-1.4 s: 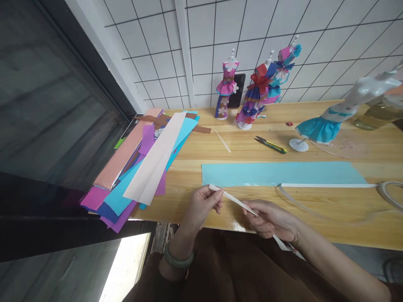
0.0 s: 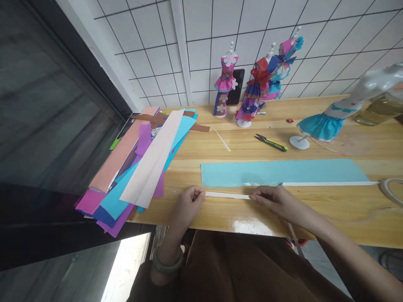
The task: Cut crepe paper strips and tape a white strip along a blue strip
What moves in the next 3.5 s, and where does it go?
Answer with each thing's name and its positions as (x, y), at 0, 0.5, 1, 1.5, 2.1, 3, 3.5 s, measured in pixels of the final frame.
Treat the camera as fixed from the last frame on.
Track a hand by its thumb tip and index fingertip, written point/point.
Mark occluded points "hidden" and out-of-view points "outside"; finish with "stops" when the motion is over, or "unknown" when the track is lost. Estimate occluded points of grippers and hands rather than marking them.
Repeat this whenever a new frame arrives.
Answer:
narrow white paper strip: (237, 196) (237, 187) (236, 190) (236, 187) (236, 184) stops
left hand: (206, 193)/(205, 197) (206, 186)/(205, 190) (204, 189)/(203, 193) (203, 186)/(202, 189) stops
right hand: (253, 198)/(257, 206) (253, 188)/(257, 196) (253, 189)/(256, 196) (252, 186)/(257, 195) (253, 183)/(258, 190) stops

